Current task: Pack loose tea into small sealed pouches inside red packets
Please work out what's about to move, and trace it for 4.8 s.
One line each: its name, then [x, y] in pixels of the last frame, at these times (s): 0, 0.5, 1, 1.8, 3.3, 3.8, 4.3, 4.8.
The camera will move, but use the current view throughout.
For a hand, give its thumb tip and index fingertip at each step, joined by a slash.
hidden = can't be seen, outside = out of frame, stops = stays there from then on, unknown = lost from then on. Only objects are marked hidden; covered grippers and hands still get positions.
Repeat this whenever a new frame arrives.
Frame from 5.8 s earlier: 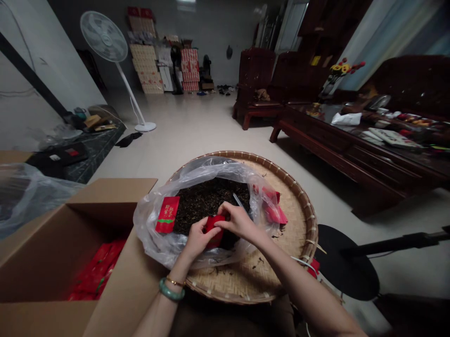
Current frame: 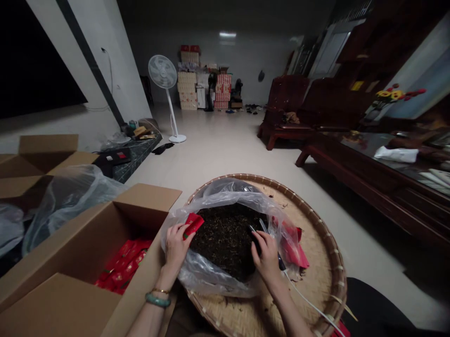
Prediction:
red tea packet with green band: [193, 225] [218, 243] [222, 246] [223, 244] [224, 244] [223, 248] [229, 244] [223, 240]
left hand: [192, 231]/[190, 225] [222, 240]/[222, 242] [225, 242]/[225, 244] [226, 244]/[226, 245] [223, 241]/[224, 237] [217, 231]/[221, 229] [226, 248]/[233, 234] [224, 242]/[227, 231]
right hand: [255, 243]/[252, 233] [231, 237]/[230, 221] [236, 238]/[233, 226] [237, 238]/[233, 228] [235, 243]/[234, 245] [237, 241]/[225, 249] [244, 233]/[228, 243] [242, 250]/[233, 233]

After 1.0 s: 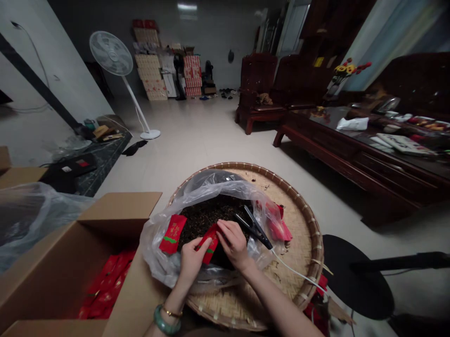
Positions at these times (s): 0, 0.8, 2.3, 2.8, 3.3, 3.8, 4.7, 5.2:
left hand: [211, 239]/[212, 241] [212, 241]/[213, 241] [209, 239]/[210, 233] [201, 230]/[206, 226] [214, 243]/[219, 229] [211, 238]/[212, 227] [208, 235]/[212, 221] [205, 233]/[209, 229]
right hand: [221, 234]/[216, 223] [222, 233]/[217, 224] [222, 238]/[221, 240] [222, 236]/[213, 245] [229, 226]/[215, 239] [230, 241]/[220, 227] [230, 237]/[225, 234] [234, 231]/[229, 221]

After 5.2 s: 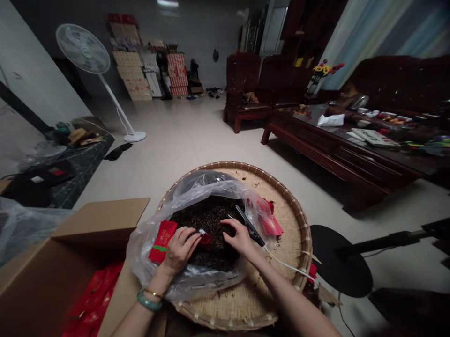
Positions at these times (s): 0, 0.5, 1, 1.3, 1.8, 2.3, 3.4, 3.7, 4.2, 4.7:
left hand: [197, 238]/[201, 234] [197, 243]/[195, 245] [194, 236]/[198, 239] [195, 237]/[198, 236] [192, 241]/[199, 241] [205, 241]/[211, 235] [199, 236]/[210, 225] [199, 235]/[210, 226] [198, 235]/[204, 215] [200, 233]/[204, 213]
right hand: [226, 233]/[221, 223] [221, 228]/[217, 229] [228, 224]/[225, 220] [232, 225]/[225, 224] [229, 226]/[221, 225] [223, 251]/[213, 231] [214, 232]/[206, 232] [212, 230]/[202, 230] [212, 230]/[206, 231] [216, 231]/[208, 234]

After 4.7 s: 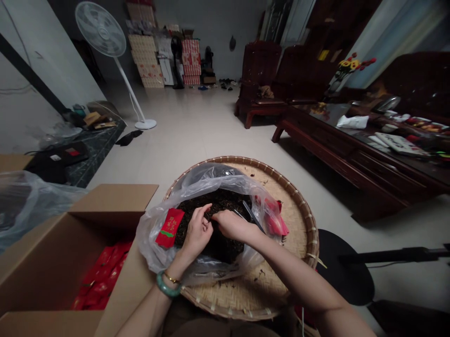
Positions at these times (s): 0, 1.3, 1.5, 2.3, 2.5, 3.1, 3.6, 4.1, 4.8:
red tea packet with green band: [210, 225] [213, 231] [213, 232] [213, 233] [215, 232] [214, 231] [207, 236] [216, 236] [219, 244]
left hand: [207, 224]/[212, 205] [206, 223]/[211, 209] [210, 226]/[215, 211] [207, 227]/[211, 213] [207, 229]/[211, 214] [206, 236]/[215, 228] [213, 240]/[213, 237] [213, 255]/[214, 250] [220, 260]/[223, 243]
right hand: [223, 223]/[214, 226] [225, 233]/[220, 235] [224, 232]/[216, 233] [221, 235]/[217, 226] [225, 231]/[220, 232] [220, 228]/[216, 229] [216, 238]/[213, 227] [221, 223]/[224, 230] [215, 226]/[221, 234]

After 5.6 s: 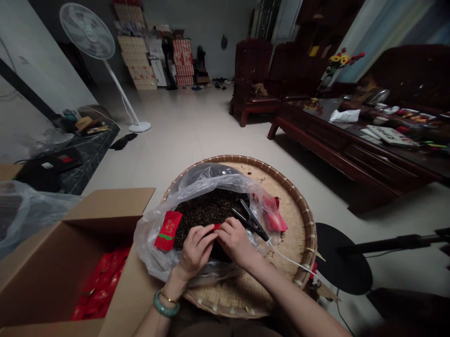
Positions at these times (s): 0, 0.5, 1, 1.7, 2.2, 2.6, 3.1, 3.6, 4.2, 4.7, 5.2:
red tea packet with green band: [215, 230] [212, 227] [209, 231] [209, 232] [210, 233] [210, 235] [209, 237] [209, 239] [210, 239] [211, 244] [216, 242]
left hand: [209, 240]/[216, 231] [205, 232]/[211, 231] [204, 236]/[209, 237] [204, 234]/[209, 234] [203, 235]/[208, 235] [203, 238]/[209, 237] [203, 241]/[209, 239] [202, 244]/[209, 243] [219, 241]/[217, 237] [222, 243]/[218, 237] [220, 265]/[218, 252]
right hand: [216, 234]/[214, 236] [224, 221]/[216, 218] [216, 216]/[214, 216] [218, 221]/[215, 218] [215, 229]/[209, 222] [217, 231]/[213, 232] [214, 239]/[208, 235] [215, 247]/[209, 238] [223, 221]/[217, 219] [218, 218]/[219, 212] [216, 220]/[219, 226]

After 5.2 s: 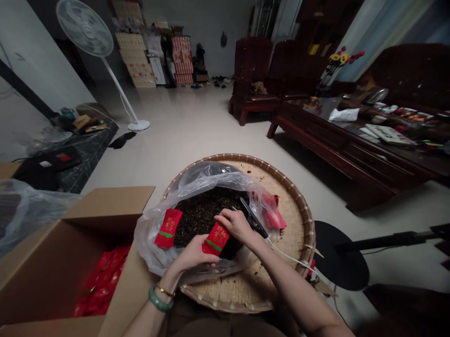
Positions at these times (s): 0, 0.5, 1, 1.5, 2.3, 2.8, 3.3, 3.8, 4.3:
black handheld heat sealer: [253, 219] [253, 219] [250, 217] [243, 224] [241, 218] [237, 223] [237, 223] [237, 225] [250, 217]
left hand: [220, 261]/[218, 248] [225, 239]/[222, 233] [226, 245]/[220, 231] [227, 246]/[223, 234] [228, 248]/[224, 239] [219, 233]/[226, 230] [214, 226]/[226, 233] stops
right hand: [216, 217]/[219, 224] [227, 212]/[227, 210] [244, 219]/[244, 202] [239, 231]/[231, 212] [233, 224]/[228, 211] [230, 225]/[224, 217] [230, 224]/[225, 216] [228, 228]/[224, 220] [242, 217]/[242, 205]

